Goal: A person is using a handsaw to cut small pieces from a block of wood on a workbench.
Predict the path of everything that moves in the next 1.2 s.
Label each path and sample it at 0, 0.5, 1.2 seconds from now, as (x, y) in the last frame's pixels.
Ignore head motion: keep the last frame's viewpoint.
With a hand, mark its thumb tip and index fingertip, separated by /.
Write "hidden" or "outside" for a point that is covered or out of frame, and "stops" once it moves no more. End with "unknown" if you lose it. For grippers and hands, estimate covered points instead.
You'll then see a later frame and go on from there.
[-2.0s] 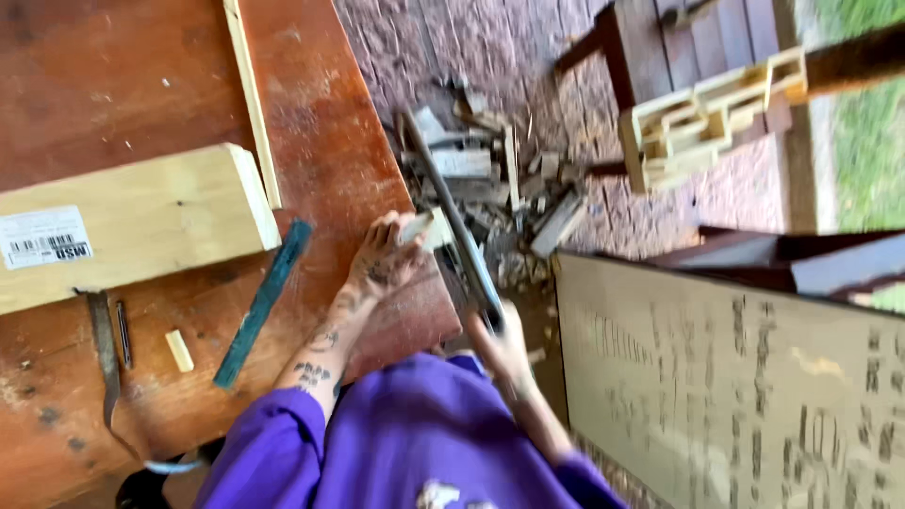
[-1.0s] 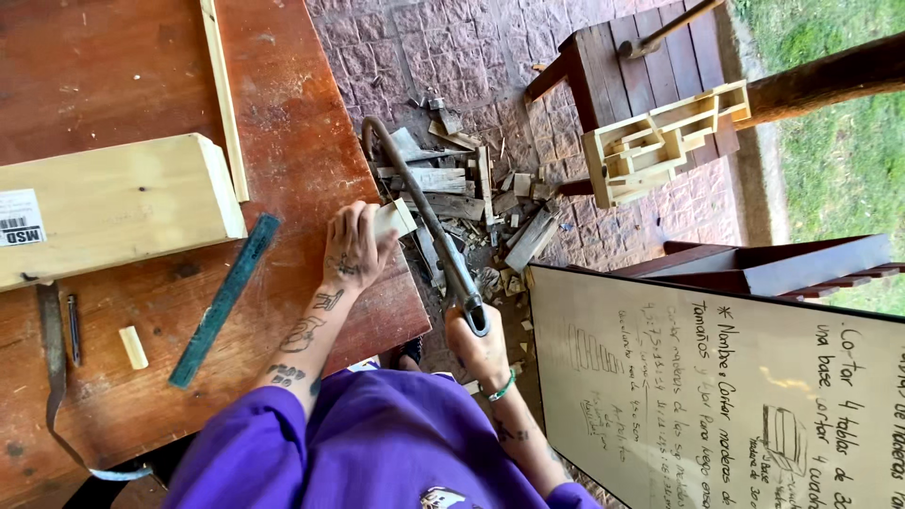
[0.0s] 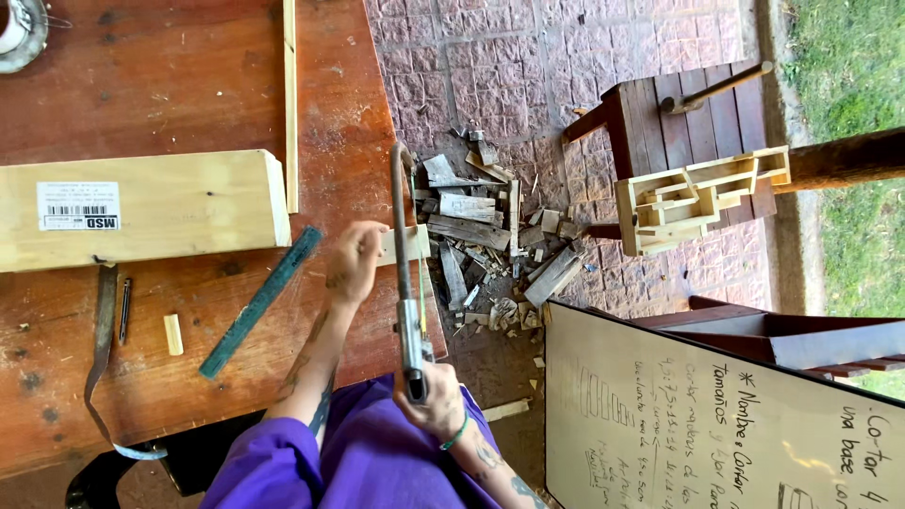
metal-frame hacksaw: (409, 271) (305, 272) (245, 275)
small pale wood block: (403, 245) (332, 221) (332, 221)
left hand: (374, 232)/(385, 232) (280, 291)/(291, 290) (278, 305)/(296, 340)
right hand: (396, 388)/(406, 391) (362, 379)/(367, 384) (327, 350)/(326, 323)

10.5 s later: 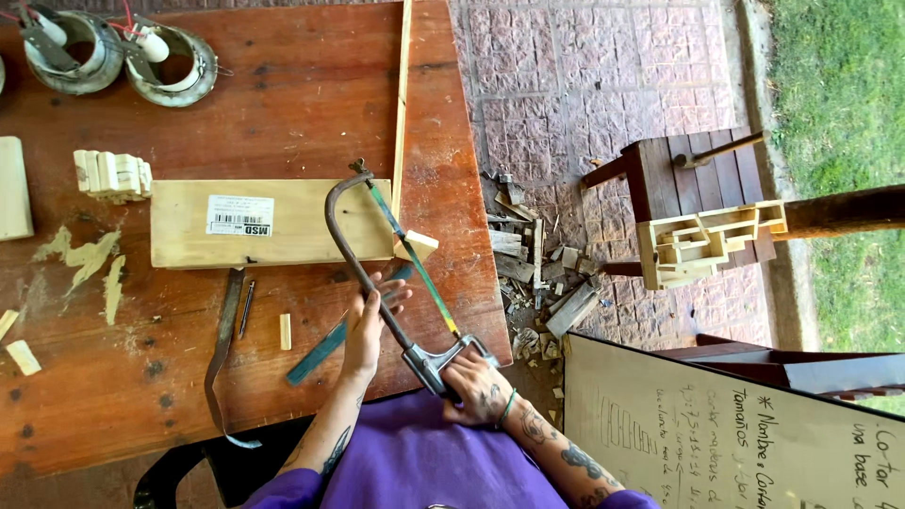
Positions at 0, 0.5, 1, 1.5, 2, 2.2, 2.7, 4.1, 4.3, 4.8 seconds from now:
metal-frame hacksaw: (396, 283) (436, 277) (508, 273) (546, 261) (544, 260) (542, 262) (532, 233) (548, 253) (538, 244) (524, 212)
small pale wood block: (417, 246) (433, 243) (473, 253) (498, 255) (502, 255) (504, 255) (502, 256) (500, 241) stops
left hand: (375, 292)/(380, 273) (443, 277)/(426, 245) (471, 268)/(471, 253) (489, 260)/(492, 247) (504, 268)/(495, 249) (505, 268)/(496, 251) (503, 270)/(500, 249) (498, 261)/(498, 246) (498, 267)/(492, 256) (500, 260)/(490, 253)
right hand: (443, 402)/(449, 388) (479, 365)/(495, 368) (527, 356)/(536, 375) (558, 345)/(561, 367) (559, 336)/(559, 360) (555, 336)/(557, 358) (536, 303)/(540, 323) (563, 338)/(568, 355) (539, 318)/(543, 332) (525, 285)/(526, 301)

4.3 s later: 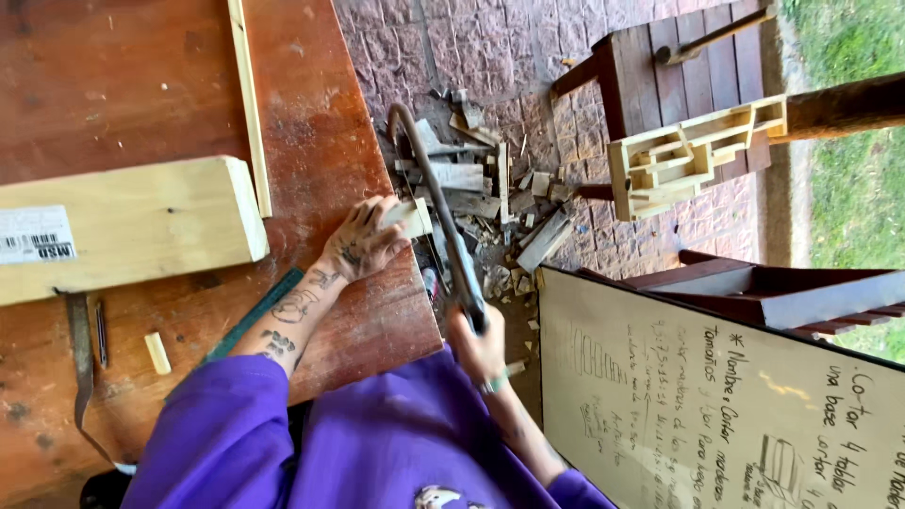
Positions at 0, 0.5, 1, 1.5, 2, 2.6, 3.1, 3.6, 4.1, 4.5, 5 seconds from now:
metal-frame hacksaw: (441, 219) (422, 174) (424, 173) (447, 217) (446, 234) (410, 156) (423, 183) (437, 209) (445, 232) (442, 227) (437, 170)
small pale wood block: (409, 219) (405, 218) (405, 217) (400, 208) (406, 213) (401, 210) (405, 212) (402, 198) (400, 207) (400, 210) (415, 226)
left hand: (408, 242)/(399, 229) (409, 233)/(396, 225) (408, 234)/(396, 222) (406, 225)/(392, 220) (409, 234)/(399, 226) (406, 227)/(395, 219) (405, 223)/(393, 220) (404, 229)/(402, 209) (407, 227)/(395, 218) (407, 223)/(392, 219) (412, 241)/(402, 237)
right hand: (447, 315)/(450, 334) (432, 270)/(433, 292) (430, 266)/(432, 289) (464, 324)/(467, 348) (455, 331)/(460, 351) (426, 252)/(428, 274) (435, 278)/(438, 297) (453, 314)/(457, 334) (458, 320)/(460, 348) (449, 313)/(454, 334) (437, 261)/(441, 279)

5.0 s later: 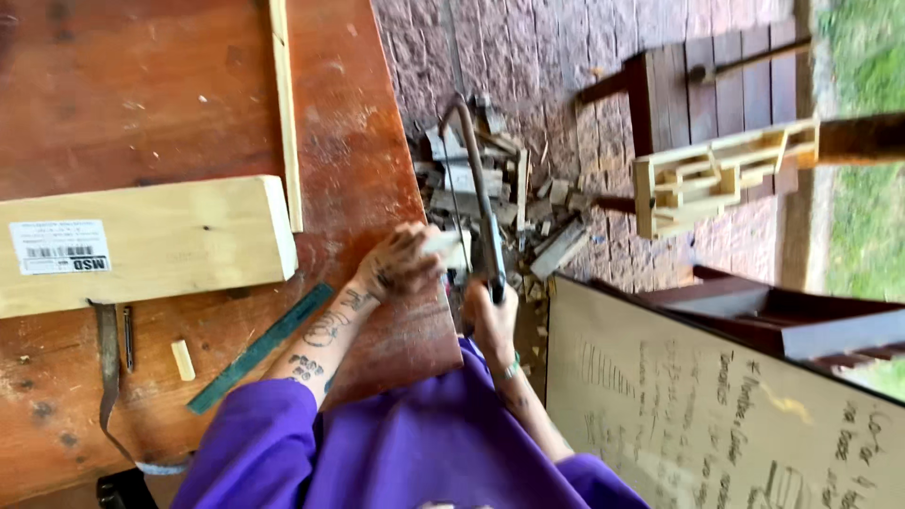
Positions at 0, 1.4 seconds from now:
metal-frame hacksaw: (475, 198) (461, 234)
small pale wood block: (445, 249) (432, 216)
left hand: (442, 264)/(432, 260) (418, 182)/(410, 199)
right hand: (469, 289)/(472, 309) (459, 341)/(462, 358)

